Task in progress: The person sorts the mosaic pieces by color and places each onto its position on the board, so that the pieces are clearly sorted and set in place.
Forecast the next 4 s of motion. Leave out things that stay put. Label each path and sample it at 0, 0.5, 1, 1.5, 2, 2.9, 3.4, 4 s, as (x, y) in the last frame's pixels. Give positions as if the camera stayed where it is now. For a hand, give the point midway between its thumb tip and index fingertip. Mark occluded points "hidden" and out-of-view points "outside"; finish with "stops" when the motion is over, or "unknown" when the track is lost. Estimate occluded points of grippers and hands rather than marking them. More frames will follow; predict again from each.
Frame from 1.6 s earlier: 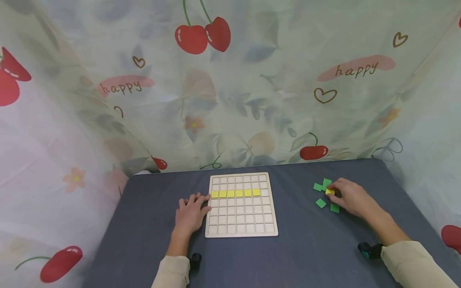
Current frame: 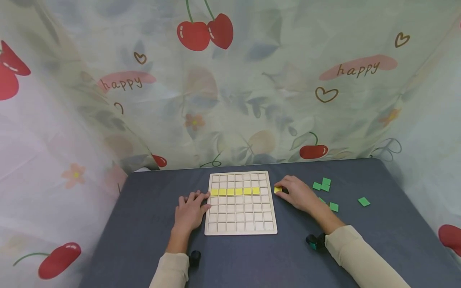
yellow square mosaic tile: (277, 190) (269, 189) (264, 190) stops
right hand: (274, 189) (265, 188) (260, 189) (261, 189) (262, 185) (277, 182) (294, 182) (313, 184)

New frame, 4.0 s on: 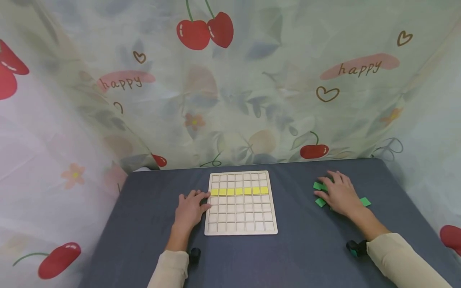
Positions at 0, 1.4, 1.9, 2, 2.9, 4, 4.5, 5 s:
green square mosaic tile: (318, 186) (307, 187) (293, 185) (289, 185) (254, 190) (225, 196) (215, 198) (214, 199)
right hand: (314, 184) (306, 186) (292, 184) (289, 184) (254, 189) (226, 194) (217, 196) (216, 197)

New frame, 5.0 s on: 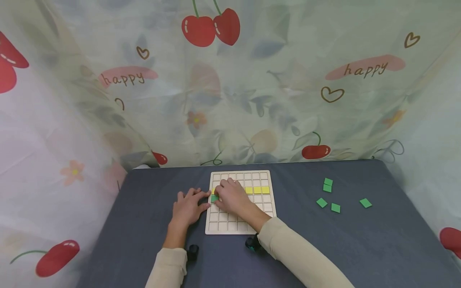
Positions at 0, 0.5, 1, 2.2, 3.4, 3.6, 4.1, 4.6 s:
right hand: (217, 196) (215, 200) (215, 202) (245, 191) (287, 190) (291, 191) (305, 193) (315, 196)

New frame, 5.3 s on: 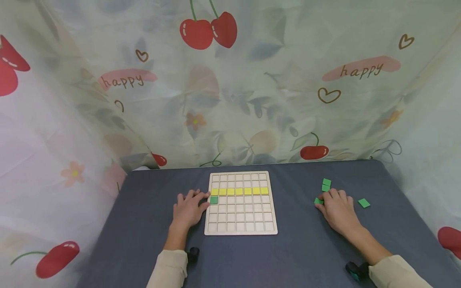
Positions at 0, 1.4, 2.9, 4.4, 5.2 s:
green square mosaic tile: (318, 202) (284, 190) (247, 190) (223, 198) (222, 199)
right hand: (314, 201) (281, 190) (247, 189) (223, 196) (223, 198)

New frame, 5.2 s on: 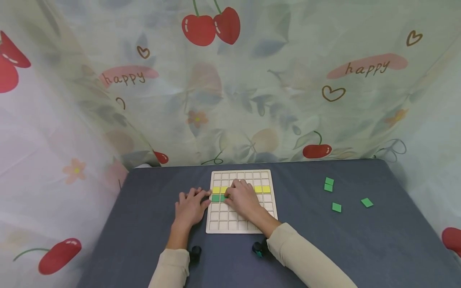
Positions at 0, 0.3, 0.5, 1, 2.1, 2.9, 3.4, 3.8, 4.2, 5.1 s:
right hand: (225, 197) (225, 193) (227, 190) (235, 192) (259, 192) unknown

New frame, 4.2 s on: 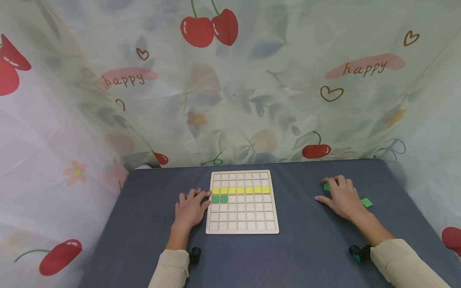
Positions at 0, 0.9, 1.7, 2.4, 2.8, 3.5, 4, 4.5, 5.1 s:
green square mosaic tile: (326, 187) (327, 189) (323, 191) (311, 189) (300, 188) (282, 188) (271, 188) (259, 190) (242, 194)
right hand: (317, 188) (322, 187) (319, 189) (307, 188) (296, 188) (279, 187) (268, 188) (256, 190) (241, 193)

